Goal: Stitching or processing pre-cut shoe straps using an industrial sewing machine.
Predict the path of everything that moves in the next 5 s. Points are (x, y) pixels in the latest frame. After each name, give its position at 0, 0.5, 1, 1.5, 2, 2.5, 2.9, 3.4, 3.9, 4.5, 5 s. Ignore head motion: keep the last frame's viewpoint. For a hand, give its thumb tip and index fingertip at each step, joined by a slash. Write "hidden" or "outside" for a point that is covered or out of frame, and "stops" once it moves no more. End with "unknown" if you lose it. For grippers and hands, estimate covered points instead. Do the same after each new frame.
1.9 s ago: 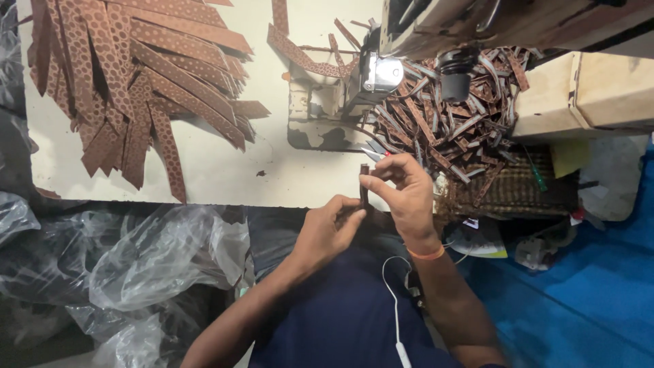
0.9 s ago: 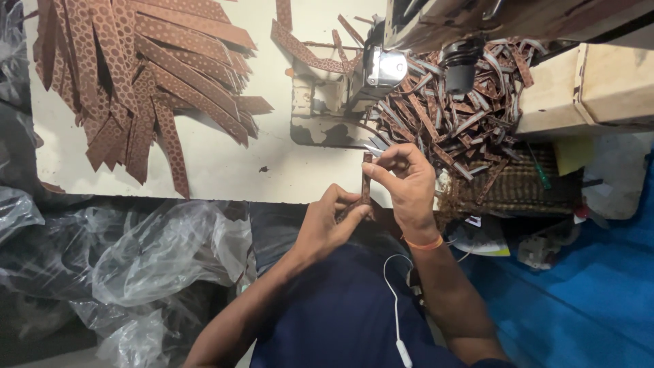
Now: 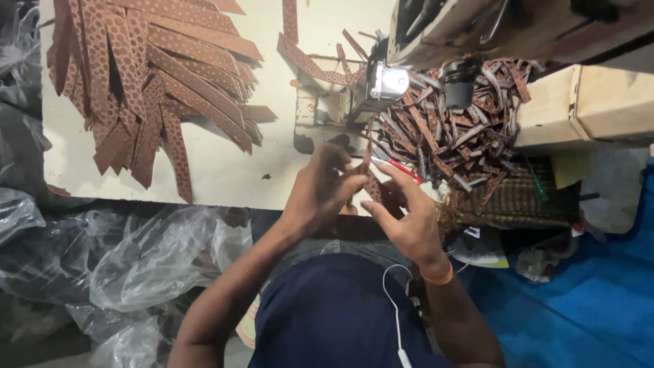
red thread snips: (399, 167) (399, 167) (399, 167) (399, 167) (399, 167) (387, 175) (380, 180) (344, 133) (361, 150) stops
thin brown leather strip: (367, 158) (357, 148) (361, 138) (371, 131) (382, 126) (299, 122) (262, 146) (206, 182) hidden hidden hidden
brown spotted V-shaped strap: (373, 188) (389, 120) (391, 110) (396, 96) (396, 87) (383, 132) (383, 120) (383, 120) (408, 114) (348, 58) (356, 45)
left hand: (364, 181)/(343, 156) (374, 102)/(358, 89) (374, 93)/(357, 76) (375, 90)/(368, 62) (368, 92)/(372, 63) (368, 120)/(358, 88) (317, 109)/(316, 88) (267, 138)/(272, 119) (361, 75)/(366, 78) (365, 101)/(367, 73) (368, 85)/(365, 55)
right hand: (367, 204)/(380, 164) (376, 128)/(384, 91) (380, 118)/(383, 77) (387, 103)/(396, 73) (397, 101)/(408, 71) (371, 174)/(383, 161) (387, 168)/(376, 168) (348, 130)/(334, 131) (360, 139)/(369, 113) (389, 122)/(387, 73) (568, 126)/(577, 101)

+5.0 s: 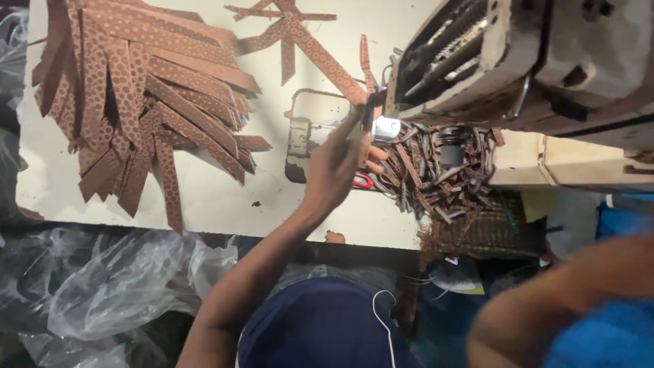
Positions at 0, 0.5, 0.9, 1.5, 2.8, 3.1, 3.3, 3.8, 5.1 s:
red thread snips: (360, 181) (360, 181) (360, 181) (360, 181) (360, 181) (360, 181) (360, 181) (358, 218) (324, 237)
thin brown leather strip: hidden hidden hidden (361, 204) (346, 236) (340, 231) (315, 223) (329, 212) (323, 215)
brown spotted V-shaped strap: (353, 94) (348, 53) (334, 118) stops
left hand: (364, 133)/(360, 102) (338, 52)/(341, 66) (316, 159)/(329, 169) (359, 210)/(364, 197) (332, 261)/(342, 230) (320, 259)/(327, 231) (296, 235)/(299, 233) (316, 220)/(308, 216) (311, 221)/(301, 220)
right hand: (546, 185)/(553, 164) (504, 184)/(509, 173) (399, 152)/(402, 149) (369, 218)/(370, 213) (357, 236)/(346, 229) (406, 217)/(399, 218) (362, 212)/(361, 204) (363, 218)/(360, 215) (334, 236)/(340, 232)

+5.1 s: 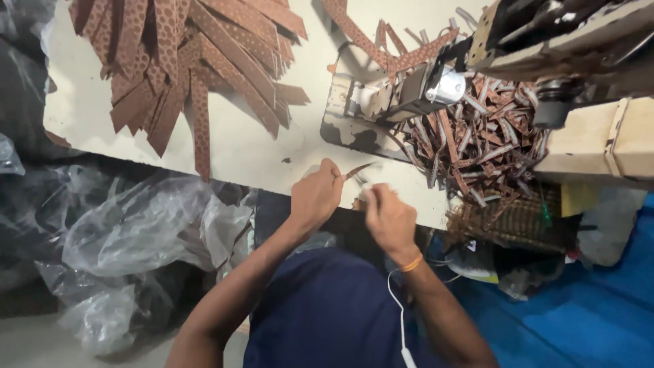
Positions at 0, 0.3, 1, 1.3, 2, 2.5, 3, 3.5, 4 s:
red thread snips: (363, 186) (372, 175) (394, 181) (413, 190) stops
thin brown leather strip: (357, 171) (361, 164) (360, 166) (358, 168) (353, 167) (358, 165) (365, 158) (376, 174) (382, 184)
brown spotted V-shaped strap: hidden hidden hidden hidden hidden hidden hidden (366, 161) (359, 173)
left hand: (343, 174)/(333, 172) (342, 176)/(333, 174) (342, 176)/(334, 173) (342, 176)/(334, 174) (340, 175)/(331, 172) outside outside (352, 159)/(352, 150) (344, 176)/(339, 143)
right hand: (368, 192)/(373, 190) (376, 182)/(379, 183) (386, 183)/(391, 173) (387, 161)/(385, 162) (366, 171)/(367, 156) (363, 179)/(352, 173) (367, 179)/(363, 169) (383, 196)/(381, 191) (390, 203)/(381, 199)

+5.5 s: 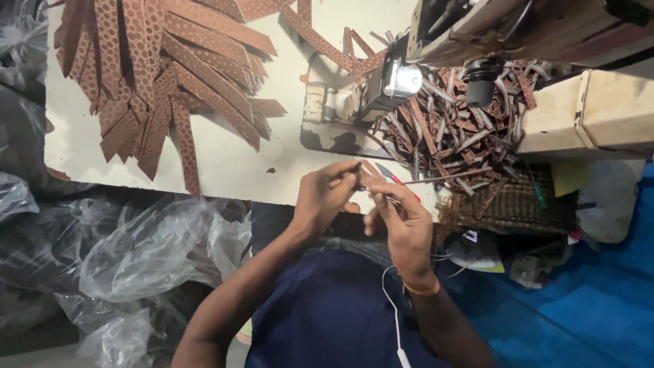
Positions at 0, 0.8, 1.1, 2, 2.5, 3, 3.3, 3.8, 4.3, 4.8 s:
thin brown leather strip: (370, 176) (374, 174) (372, 176) (371, 196) (360, 195) (354, 197) (354, 200) (354, 201) (358, 203) (304, 127)
brown spotted V-shaped strap: (368, 180) (380, 209) (375, 214) hidden hidden hidden hidden hidden (359, 227) (322, 155)
left hand: (352, 177)/(357, 163) (369, 205)/(370, 194) (365, 204)/(366, 194) (356, 210)/(356, 206) (344, 215)/(346, 209) (343, 218)/(344, 214) (344, 219)/(347, 213) (345, 221)/(346, 214) (348, 223)/(351, 215) (300, 140)/(304, 133)
right hand: (379, 197)/(370, 189) (376, 185)/(372, 177) (375, 180)/(371, 174) (391, 209)/(391, 201) (377, 212)/(376, 202) (368, 215)/(368, 207) (366, 214)/(366, 205) (363, 214)/(362, 206) (360, 216)/(358, 210) (373, 209)/(369, 198)

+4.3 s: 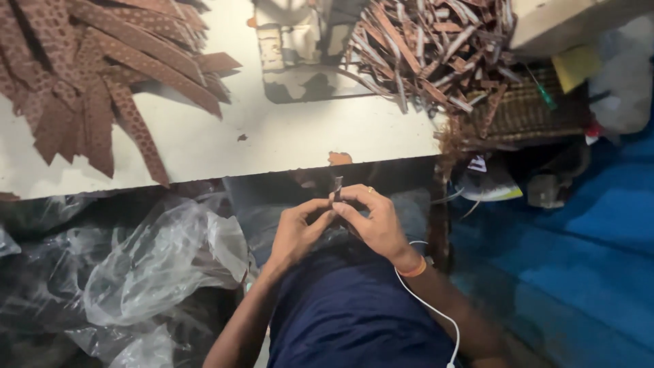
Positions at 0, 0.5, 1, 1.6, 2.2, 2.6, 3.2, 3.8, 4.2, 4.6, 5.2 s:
red thread snips: hidden hidden hidden hidden hidden hidden (321, 73) (292, 57) stops
thin brown leather strip: (337, 190) (254, 122) hidden hidden hidden hidden (193, 88) (290, 117) (294, 117) (314, 122) (322, 125)
brown spotted V-shaped strap: (342, 217) (284, 148) (275, 101) (236, 101) (250, 101) (267, 103) (249, 125) (312, 159) (314, 151) (333, 162) (341, 177)
left hand: (332, 214)/(335, 204) (253, 138)/(257, 129) (247, 97)/(239, 78) (213, 96)/(203, 80) (226, 96)/(225, 83) (237, 95)/(228, 80) (208, 119)/(218, 112) (288, 144)/(298, 135) (295, 143)/(302, 131) (313, 154)/(319, 135) (321, 158)/(327, 144)
right hand: (339, 206)/(337, 199) (353, 194)/(347, 183) (348, 205)/(346, 196) (339, 187)/(342, 182) (326, 200)/(326, 195) (322, 202)/(309, 194) (353, 111)/(339, 89) (290, 95)/(283, 88) (293, 111)/(290, 100) (311, 114)/(307, 100) (320, 114)/(317, 97)

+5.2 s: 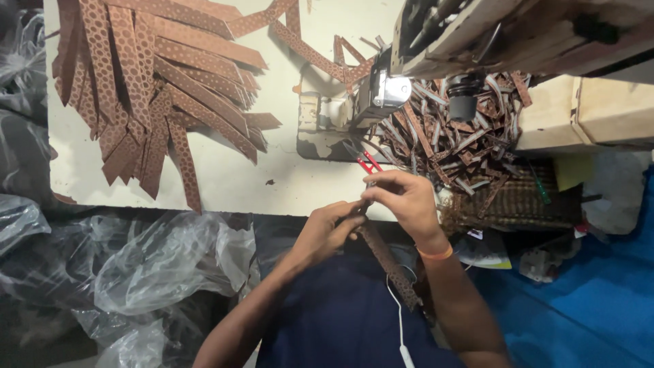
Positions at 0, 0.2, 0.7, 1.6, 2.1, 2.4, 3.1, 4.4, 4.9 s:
red thread snips: (364, 158) (364, 158) (364, 158) (364, 158) (364, 158) (364, 158) (364, 158) (343, 153) (336, 139)
thin brown leather strip: (366, 197) (367, 196) (360, 187) (378, 159) (372, 136) (371, 130) hidden (317, 109) hidden
brown spotted V-shaped strap: (375, 240) (370, 223) (366, 218) (398, 150) (401, 123) (402, 119) (405, 102) (403, 132) (403, 132)
left hand: (360, 221)/(365, 210) (365, 221)/(356, 210) (359, 215)/(351, 205) (389, 132)/(372, 112) (386, 101)/(374, 92) (381, 98)/(368, 83) (380, 97)/(371, 70) (304, 135)/(303, 122) (287, 154)/(289, 137)
right hand: (368, 191)/(367, 177) (369, 179)/(369, 172) (375, 175)/(372, 167) (393, 157)/(398, 111) (383, 118)/(391, 87) (383, 116)/(393, 83) (391, 105)/(398, 82) (356, 143)/(342, 157) (354, 141)/(339, 155)

